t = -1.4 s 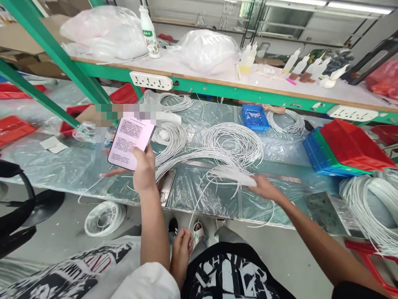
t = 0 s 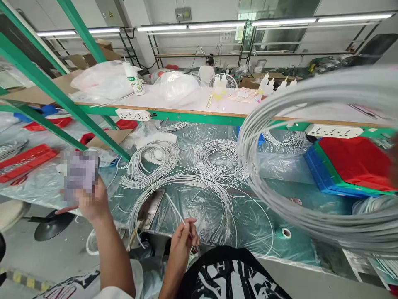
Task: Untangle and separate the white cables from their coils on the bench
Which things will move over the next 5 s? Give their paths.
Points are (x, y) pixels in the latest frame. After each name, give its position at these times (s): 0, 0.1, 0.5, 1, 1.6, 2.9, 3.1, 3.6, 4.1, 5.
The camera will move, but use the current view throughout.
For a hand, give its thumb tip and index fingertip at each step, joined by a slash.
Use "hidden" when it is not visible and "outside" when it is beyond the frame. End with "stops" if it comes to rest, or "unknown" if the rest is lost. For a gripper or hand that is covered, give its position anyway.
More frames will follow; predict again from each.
thick coil of white cables: (278, 188) (289, 186) (229, 215) (236, 203) (228, 202) (221, 199) (220, 200) (221, 202) (219, 213) (241, 221)
thin loop of white cables: (208, 218) (206, 217) (216, 208) (197, 197) (215, 192) (214, 190) (214, 192) (213, 192) (212, 200) (217, 214)
left hand: (191, 223)/(196, 222) (200, 222)/(204, 216) (218, 209)/(226, 207) (197, 195)/(204, 199) (227, 193)/(232, 198) (223, 190)/(221, 195) (222, 193)/(220, 196) (223, 190)/(221, 198) (221, 200)/(217, 206) (223, 209)/(227, 218)

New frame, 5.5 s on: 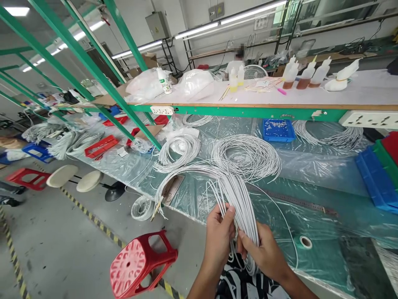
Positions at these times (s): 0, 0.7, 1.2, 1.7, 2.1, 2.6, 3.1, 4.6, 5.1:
thick coil of white cables: (239, 218) (265, 215) (261, 212) (269, 212) (264, 208) (263, 209) (265, 211) (263, 216) (258, 219)
thin loop of white cables: (221, 208) (240, 198) (246, 194) (246, 192) (246, 191) (246, 193) (247, 196) (245, 202) (242, 203)
left hand: (234, 204)/(232, 214) (249, 201)/(249, 210) (261, 195)/(260, 200) (259, 192)/(256, 199) (259, 191)/(256, 200) (264, 196)/(256, 195) (265, 196)/(260, 197) (262, 200)/(256, 205) (260, 204)/(254, 210)
right hand: (238, 230)/(241, 245) (261, 221)/(256, 230) (262, 219)/(259, 230) (269, 215)/(263, 221) (265, 214)/(259, 218) (264, 215)/(259, 220) (267, 218)/(263, 225) (264, 224)/(261, 228) (259, 227)/(257, 233)

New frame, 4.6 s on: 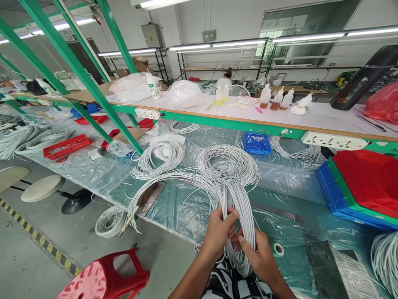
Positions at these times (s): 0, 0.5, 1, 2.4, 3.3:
thick coil of white cables: (240, 226) (235, 229) (228, 231) (210, 230) (181, 234)
thin loop of white cables: (223, 211) (220, 213) (211, 218) (195, 218) (167, 220)
left hand: (239, 209)/(234, 215) (237, 213)/(232, 219) (222, 214)/(220, 221) (207, 220)/(205, 229) (177, 218)/(177, 230)
right hand: (240, 234)/(238, 239) (235, 238)/(234, 244) (231, 242)/(231, 249) (213, 250)/(211, 256) (184, 252)/(185, 261)

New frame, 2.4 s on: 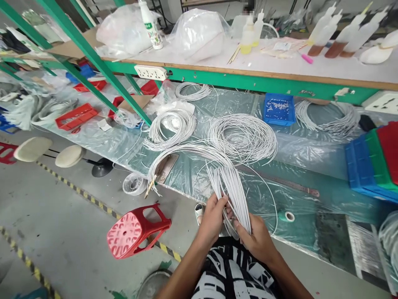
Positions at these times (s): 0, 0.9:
thick coil of white cables: (232, 202) (203, 204)
thin loop of white cables: (216, 191) (188, 192)
left hand: (231, 194)/(227, 201) (199, 191)/(199, 201)
right hand: (236, 219)/(233, 224) (206, 218)/(208, 225)

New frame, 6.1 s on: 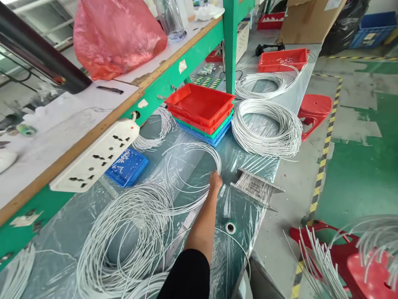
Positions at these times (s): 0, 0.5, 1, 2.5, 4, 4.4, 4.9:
thin loop of white cables: (193, 171) (193, 174) (190, 180) stops
left hand: (223, 174)/(219, 170) (209, 195)/(206, 189) (239, 258)/(245, 255) unknown

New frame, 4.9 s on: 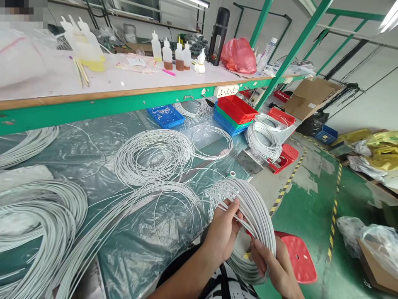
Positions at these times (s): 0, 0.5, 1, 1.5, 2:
thick coil of white cables: (244, 229) (244, 225) (238, 226) (234, 225) (232, 224)
left hand: (241, 196)/(237, 215) (239, 201)/(235, 209) (232, 196)/(232, 202) (235, 197)/(232, 202) (226, 200)/(224, 201)
right hand: (254, 238)/(262, 268) (255, 232)/(261, 263) (246, 234)/(253, 262) (240, 236)/(247, 260) (240, 233)/(247, 257)

